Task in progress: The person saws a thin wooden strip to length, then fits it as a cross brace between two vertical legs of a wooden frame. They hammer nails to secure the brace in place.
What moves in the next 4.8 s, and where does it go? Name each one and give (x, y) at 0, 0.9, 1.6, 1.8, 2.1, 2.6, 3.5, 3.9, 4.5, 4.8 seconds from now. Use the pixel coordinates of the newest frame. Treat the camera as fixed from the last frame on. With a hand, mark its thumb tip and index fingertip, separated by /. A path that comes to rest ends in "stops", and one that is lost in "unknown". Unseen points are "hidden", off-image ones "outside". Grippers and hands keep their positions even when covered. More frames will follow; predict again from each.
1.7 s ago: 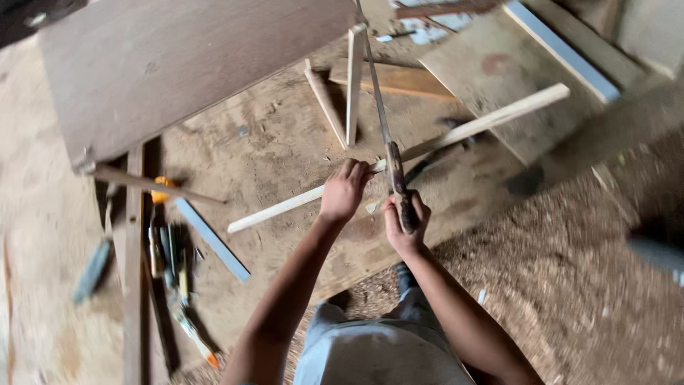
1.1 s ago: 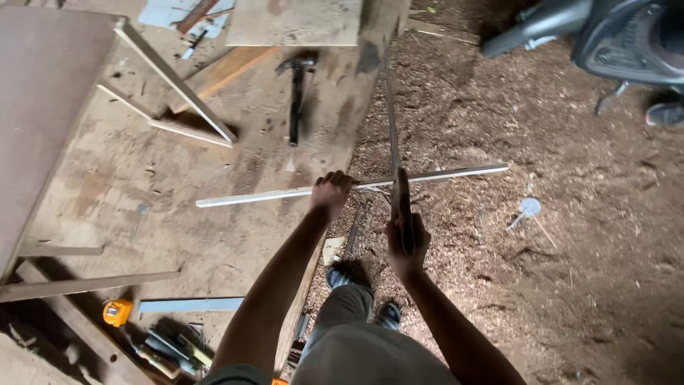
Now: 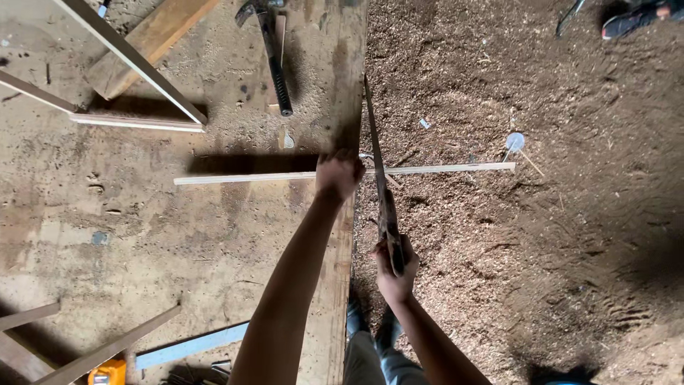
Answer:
hand saw: (383, 187) (394, 181) (386, 168) (388, 168) (390, 167) (386, 165) (390, 188) (390, 180) (391, 179) (390, 173)
thin pale wooden strip: (342, 173) (355, 169) (356, 169) (355, 170) (359, 169) (356, 168) (360, 172) (358, 166) stops
left hand: (365, 164)/(356, 162) (357, 135)/(351, 147) (372, 154)/(351, 174) (360, 151)/(354, 169) (371, 154)/(353, 172) (370, 150)/(354, 168) (369, 174)/(368, 158) (368, 167)/(360, 160) (369, 170)/(367, 161) (368, 161)/(364, 157)
right hand: (380, 248)/(380, 246) (398, 243)/(399, 248) (386, 233)/(388, 238) (387, 232)/(387, 237) (384, 237)/(382, 238) (383, 236)/(391, 226) (386, 258)/(387, 252) (387, 252)/(388, 252) (390, 250)/(389, 252) (391, 245)/(391, 248)

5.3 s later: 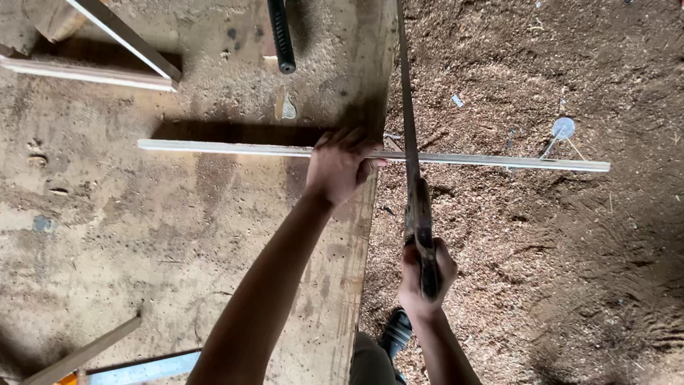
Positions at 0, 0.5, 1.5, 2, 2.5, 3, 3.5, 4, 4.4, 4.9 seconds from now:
hand saw: (413, 166) (412, 168) (406, 155) (408, 196) (409, 175) (424, 168) (412, 163) (409, 189) (426, 151) (432, 153)
thin pale wooden strip: (369, 155) (369, 156) (366, 155) (362, 156) (365, 153) (368, 156) (367, 153) (367, 151) (371, 152) (345, 156)
left hand: (378, 156)/(380, 147) (378, 154)/(385, 146) (364, 148)/(371, 141) (367, 152)/(374, 155) (369, 150)/(376, 146) (370, 149)/(379, 144) (376, 152)/(375, 148) (366, 152)/(376, 142) (369, 151)/(376, 145) (368, 157)/(362, 149)
right hand: (411, 253)/(430, 243) (412, 265)/(428, 256) (407, 242)/(399, 239) (400, 273)/(406, 265) (407, 264)/(415, 257) (426, 251)/(425, 252) (411, 251)/(412, 251) (405, 272)/(406, 272) (420, 236)/(421, 235) (437, 229)/(433, 228)

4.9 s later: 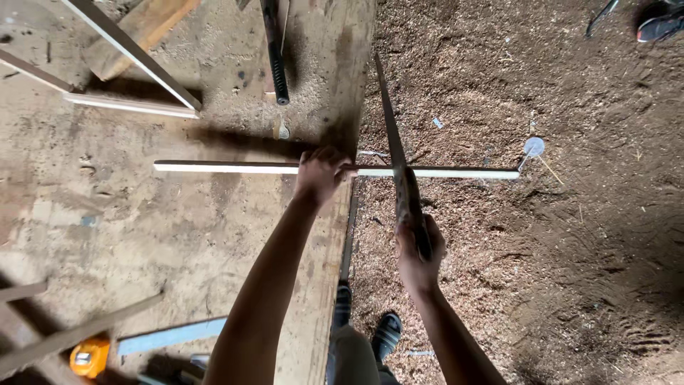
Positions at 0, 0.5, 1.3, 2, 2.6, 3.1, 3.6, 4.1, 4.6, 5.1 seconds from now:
hand saw: (399, 166) (380, 181) (364, 178) (358, 176) (357, 180) (358, 177) (362, 184) (363, 172) (358, 170) (357, 173)
thin pale wooden strip: (336, 170) (330, 184) (331, 187) (327, 188) (324, 192) (327, 192) (325, 189) (337, 197) (327, 190) (326, 191)
left hand: (354, 170)/(350, 164) (342, 157)/(328, 143) (337, 153)/(334, 152) (336, 149)/(335, 156) (336, 148)/(335, 150) (337, 155)/(336, 162) (339, 149)/(335, 151) (338, 152)/(336, 155) (332, 150)/(327, 151) (331, 158)/(329, 155)
right hand: (404, 228)/(401, 227) (385, 240)/(387, 238) (360, 235)/(363, 237) (358, 219)/(361, 224) (362, 204)/(364, 218) (363, 194)/(365, 200) (362, 221)/(364, 225) (358, 218)/(361, 221) (358, 214)/(361, 225) (352, 215)/(354, 224)

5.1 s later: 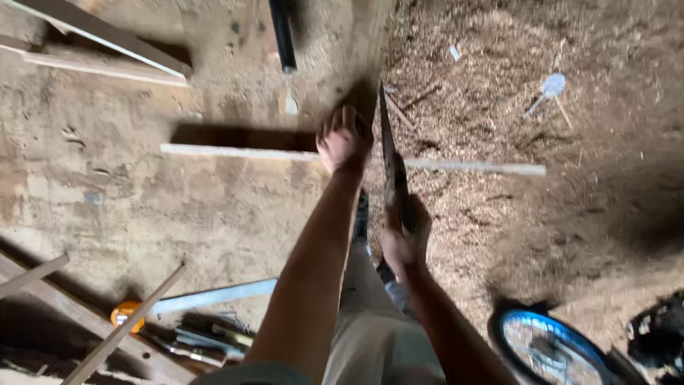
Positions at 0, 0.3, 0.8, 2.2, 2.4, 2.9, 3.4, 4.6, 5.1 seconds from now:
hand saw: (392, 160) (389, 160) (386, 169) (381, 165) (392, 162) (388, 163) (385, 163) (402, 153) (408, 163)
thin pale wooden strip: (351, 159) (346, 157) (336, 156) (336, 155) (348, 152) (348, 157) (344, 156) (359, 147) (359, 147)
left hand: (356, 123)/(352, 116) (350, 129)/(344, 125) (347, 133)/(334, 131) (352, 105)/(348, 99) (362, 116)/(347, 102) (349, 111)/(348, 115) (355, 122)/(357, 133) (358, 112)/(362, 131) (373, 107)/(342, 79)
right hand: (387, 208)/(388, 214) (399, 226)/(394, 221) (393, 206)/(392, 214) (391, 191)/(390, 208) (397, 201)/(395, 211) (393, 217)/(393, 220) (382, 225)/(387, 226) (393, 218)/(397, 219) (408, 188)/(407, 196)

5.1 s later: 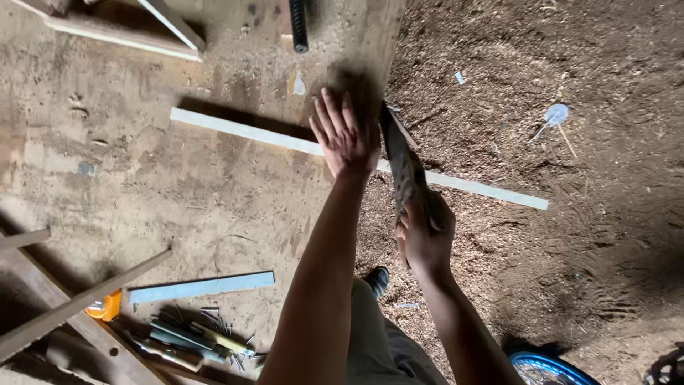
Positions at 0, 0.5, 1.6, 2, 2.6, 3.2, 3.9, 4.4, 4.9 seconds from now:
hand saw: (406, 171) (381, 192) (388, 170) (381, 179) (389, 175) (397, 197) (386, 153) (435, 212) (411, 193)
thin pale wooden strip: (358, 158) (345, 177) (358, 171) (347, 179) (353, 174) (350, 175) (353, 164) (277, 172) (275, 198)
left hand: (371, 119)/(340, 91) (362, 130)/(336, 119) (352, 114)/(329, 95) (345, 123)/(328, 97) (350, 115)/(331, 93) (352, 115)/(331, 90) (347, 126)/(325, 103) (346, 116)/(319, 94) (344, 139)/(338, 135)
right hand: (407, 197)/(406, 206) (390, 231)/(393, 236) (395, 206)/(399, 212) (380, 198)/(385, 204) (389, 186)/(393, 195) (400, 199)/(395, 201) (404, 205)/(399, 213) (434, 260)/(441, 227) (425, 262)/(433, 260)

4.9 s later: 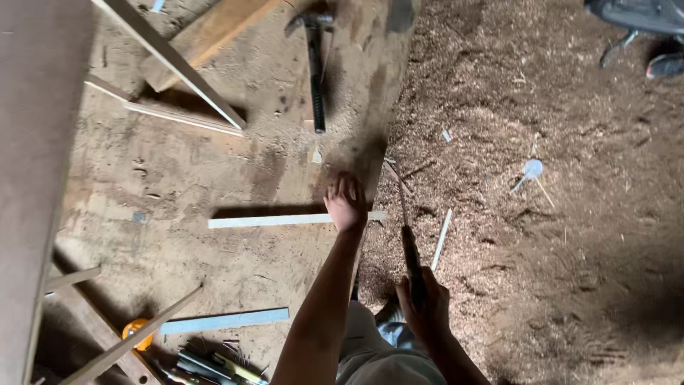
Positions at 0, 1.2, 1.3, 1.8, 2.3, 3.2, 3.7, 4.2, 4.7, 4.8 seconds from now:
hand saw: (408, 235) (392, 76) stops
thin pale wooden strip: (297, 219) (333, 264) (324, 264) (320, 268) (300, 265) (254, 236) (244, 237) stops
left hand: (355, 183)/(352, 179) (389, 262)/(384, 258) (392, 267)/(386, 263) (367, 289)/(353, 286) (278, 320)/(266, 340) (246, 310)/(235, 323) (235, 312)/(227, 323) stops
right hand: (401, 282)/(409, 282) (397, 242)/(396, 230) (385, 256)/(377, 239) (388, 247)/(382, 244) (323, 227)/(310, 229) (265, 199)/(257, 199) (252, 202)/(247, 203) (246, 200)/(240, 204) (249, 202)/(245, 203) (252, 201)/(250, 202)

